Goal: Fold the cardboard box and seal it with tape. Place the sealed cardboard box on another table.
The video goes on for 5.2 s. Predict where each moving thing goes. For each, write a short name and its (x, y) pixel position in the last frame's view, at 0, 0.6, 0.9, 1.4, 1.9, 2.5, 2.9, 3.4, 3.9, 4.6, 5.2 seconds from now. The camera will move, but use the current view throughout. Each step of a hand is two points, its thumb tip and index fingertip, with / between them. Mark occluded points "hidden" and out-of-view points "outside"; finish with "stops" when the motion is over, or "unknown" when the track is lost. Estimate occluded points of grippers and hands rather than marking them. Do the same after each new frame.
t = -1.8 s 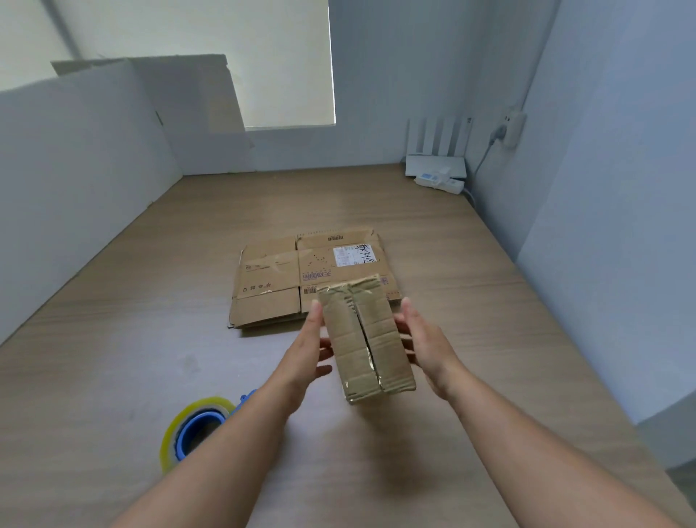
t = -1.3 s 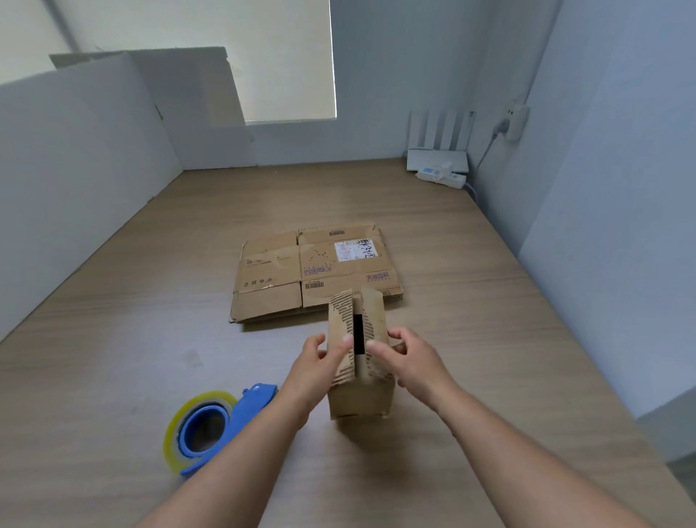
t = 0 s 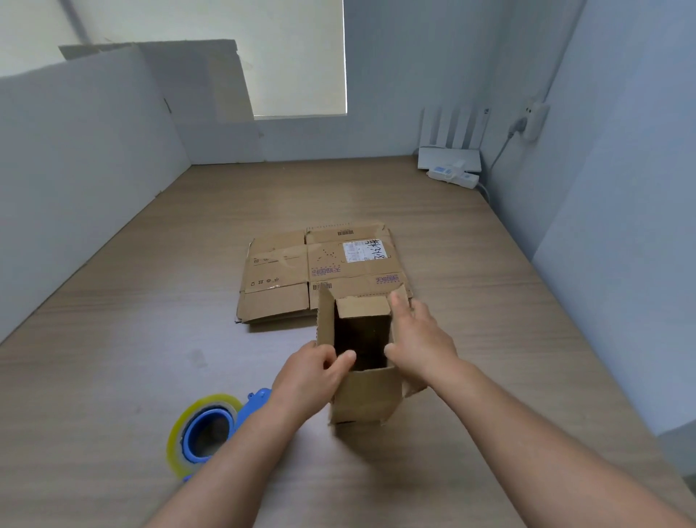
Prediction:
small narrow cardboard box: (364, 357) (366, 353) (361, 357) (338, 349) (219, 479) outside hidden hidden hidden hidden hidden
left hand: (355, 349)/(336, 373) (366, 372)/(319, 321) (335, 343)/(321, 330) (296, 348)/(300, 368) (161, 501)/(170, 510) unknown
right hand: (391, 345)/(392, 291) (382, 281)/(394, 290) (378, 331)/(402, 322) (378, 349)/(389, 365) (282, 419)/(299, 434) outside unknown

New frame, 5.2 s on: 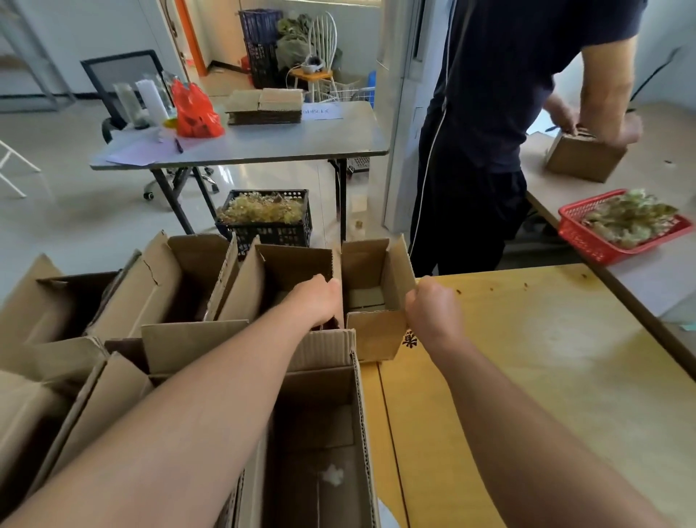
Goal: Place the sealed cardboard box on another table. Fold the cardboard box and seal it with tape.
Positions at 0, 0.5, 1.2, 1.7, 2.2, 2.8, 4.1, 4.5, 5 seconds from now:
small narrow cardboard box: (375, 298) (380, 302) (384, 304) (394, 334) (431, 365) hidden hidden hidden hidden
left hand: (330, 278)/(320, 284) (317, 309)/(316, 312) (332, 281)/(318, 279) (438, 290)/(422, 257) outside unknown
right hand: (418, 289)/(418, 300) (424, 299)/(417, 302) (412, 280)/(423, 301) (511, 322)/(526, 308) outside unknown

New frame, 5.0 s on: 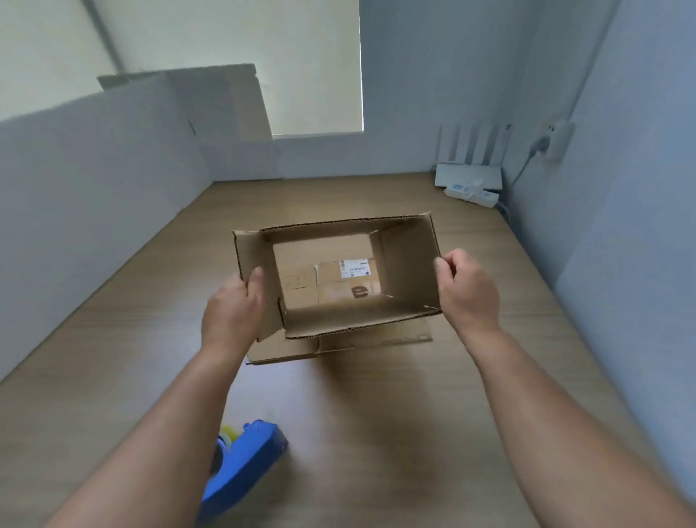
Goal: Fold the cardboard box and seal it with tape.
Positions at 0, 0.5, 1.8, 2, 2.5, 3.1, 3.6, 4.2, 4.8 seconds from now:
cardboard box with purple print: (343, 278) (381, 368) (378, 384) (378, 385) (377, 385) (379, 387) (377, 399) stops
blue tape dispenser with tape roll: (239, 465) (239, 465) (239, 465) (239, 465) (239, 465) (210, 408) (339, 360) (354, 352) (328, 338)
left hand: (254, 266)/(255, 297) (285, 321)/(280, 324) (303, 332)/(307, 333) (302, 338)/(305, 334) (252, 386)/(225, 386) (233, 406)/(219, 399) (374, 358)/(348, 350) (399, 343)/(353, 344) (387, 326)/(338, 328)
right hand: (442, 257)/(443, 269) (450, 311)/(461, 319) (427, 334)/(426, 315) (429, 334)/(425, 316) (430, 333)/(429, 313) (430, 330)/(428, 310) (435, 332)/(433, 311) (430, 323)/(435, 338) (467, 338)/(467, 349)

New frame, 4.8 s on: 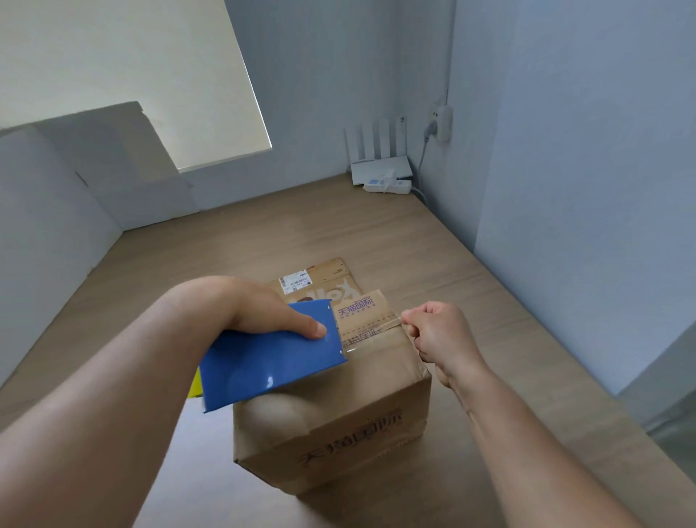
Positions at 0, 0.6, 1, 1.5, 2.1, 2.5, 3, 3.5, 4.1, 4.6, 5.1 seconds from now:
cardboard box with purple print: (335, 395) (335, 395) (328, 390) (306, 396) (312, 394) (318, 393) (324, 392) (326, 424) (342, 399) (348, 406) (319, 399)
blue tape dispenser with tape roll: (269, 357) (281, 345) (262, 337) (206, 401) (160, 454) (182, 467) (187, 474) stops
left hand: (327, 328)/(281, 345) (332, 327)/(285, 334) (321, 318)/(280, 330) unknown
right hand: (406, 316)/(408, 326) (426, 313)/(425, 331) (379, 300)/(395, 315) (373, 302)/(391, 320) (373, 304)/(391, 323) (373, 302)/(390, 320) (374, 301)/(391, 321) (328, 302)/(353, 307) (332, 401)/(319, 358) (352, 443)/(327, 386) (334, 448)/(321, 397)

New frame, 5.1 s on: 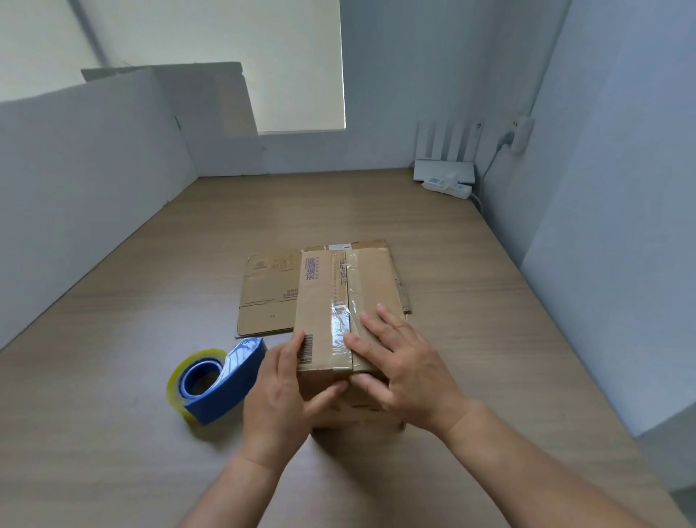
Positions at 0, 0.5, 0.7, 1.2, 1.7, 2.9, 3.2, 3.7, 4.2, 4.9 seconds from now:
blue tape dispenser with tape roll: (216, 381) (216, 381) (216, 381) (214, 377) (223, 379) (285, 314) (268, 329) (258, 335) (192, 344) (222, 368)
left hand: (346, 388)/(302, 342) (341, 378)/(309, 331) (338, 376)/(310, 329) (253, 346)/(229, 336) (250, 376)/(228, 379) (278, 311)/(289, 308) (272, 325)/(270, 327) (233, 345)/(268, 333) (199, 346)/(219, 347) (253, 356)/(241, 364)
right hand: (352, 382)/(350, 339) (354, 369)/(356, 334) (356, 368)/(357, 333) (347, 358)/(346, 321) (350, 333)/(356, 331) (347, 283)/(347, 281) (382, 269)/(381, 287) (343, 312)/(337, 319) (433, 319)/(434, 353) (424, 357)/(420, 379)

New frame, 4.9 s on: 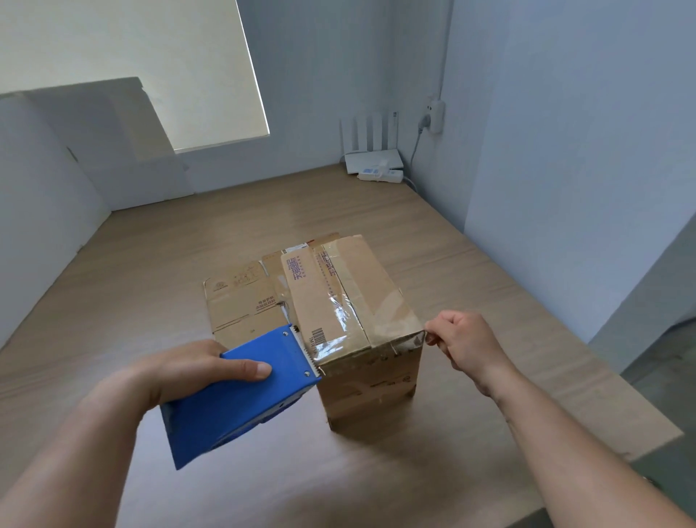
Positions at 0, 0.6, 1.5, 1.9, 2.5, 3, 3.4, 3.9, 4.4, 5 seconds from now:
cardboard box with purple print: (355, 327) (346, 326) (357, 324) (353, 324) (363, 321) (367, 322) stops
blue tape dispenser with tape roll: (239, 394) (256, 391) (145, 422) (224, 433) (241, 444) stops
left hand: (275, 370)/(255, 385) (284, 367)/(273, 383) (224, 393)/(207, 389) (247, 411)/(223, 385) (329, 323)/(302, 314) (317, 325)/(292, 310) (352, 312)/(300, 299) (371, 344)/(320, 296) (348, 355)/(323, 301) (344, 356)/(293, 319)
right hand: (425, 325)/(430, 344) (338, 323)/(387, 278) (347, 323)/(394, 279) (345, 321)/(392, 280) (353, 321)/(404, 278) (409, 297)/(392, 286) (367, 309)/(395, 284) (391, 342)/(394, 289) (416, 330)/(391, 286) (417, 343)/(399, 295)

